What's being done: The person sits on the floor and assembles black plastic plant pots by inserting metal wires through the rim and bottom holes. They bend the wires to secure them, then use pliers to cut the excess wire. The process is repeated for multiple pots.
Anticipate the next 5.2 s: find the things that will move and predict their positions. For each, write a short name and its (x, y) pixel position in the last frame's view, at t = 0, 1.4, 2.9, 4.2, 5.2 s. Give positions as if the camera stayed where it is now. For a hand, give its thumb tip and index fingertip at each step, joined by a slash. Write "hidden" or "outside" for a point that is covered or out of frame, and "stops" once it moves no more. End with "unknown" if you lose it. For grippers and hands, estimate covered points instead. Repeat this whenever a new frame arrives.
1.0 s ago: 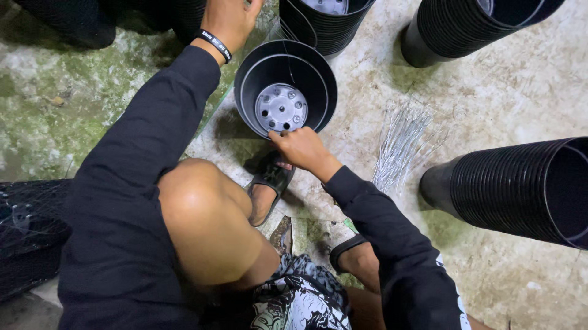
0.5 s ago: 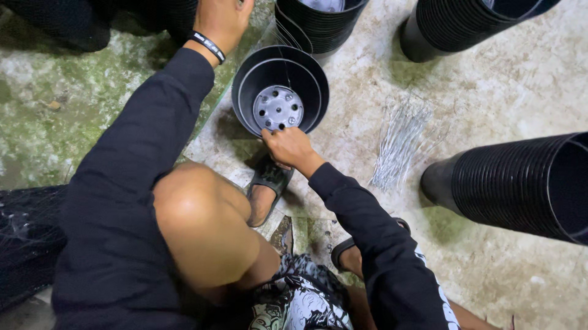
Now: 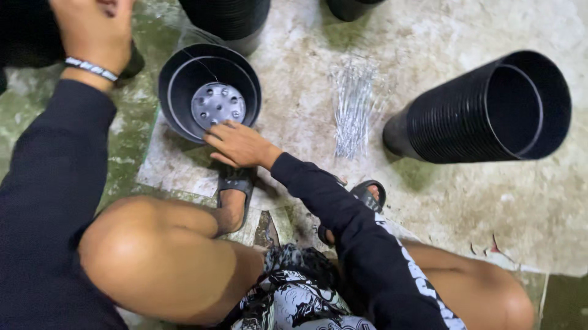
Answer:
long thin metal wire: hidden (342, 90) (352, 104) (337, 105) (347, 118)
right hand: (201, 155)/(201, 135) (322, 89)/(327, 83) (373, 149)/(377, 145) (374, 157)/(380, 159) (390, 151)/(390, 159)

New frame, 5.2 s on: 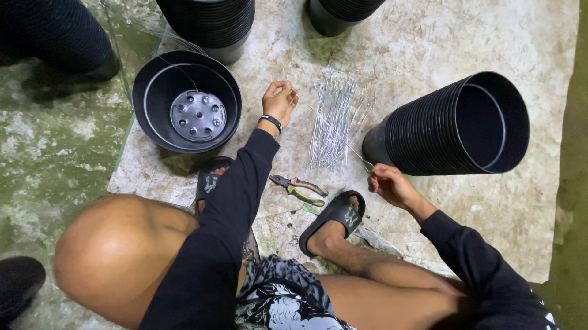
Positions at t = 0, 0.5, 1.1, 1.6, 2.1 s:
long thin metal wire: (327, 129) (327, 126) (328, 127) (334, 126) (320, 149)
left hand: (294, 68)/(292, 71) (292, 67)/(290, 65) (289, 61)/(289, 60) (301, 62)/(297, 60) (348, 124)/(346, 123)
right hand: (367, 161)/(367, 168) (366, 167)/(366, 174) (370, 170)/(374, 180) (372, 167)/(360, 174) (361, 148)/(358, 139)

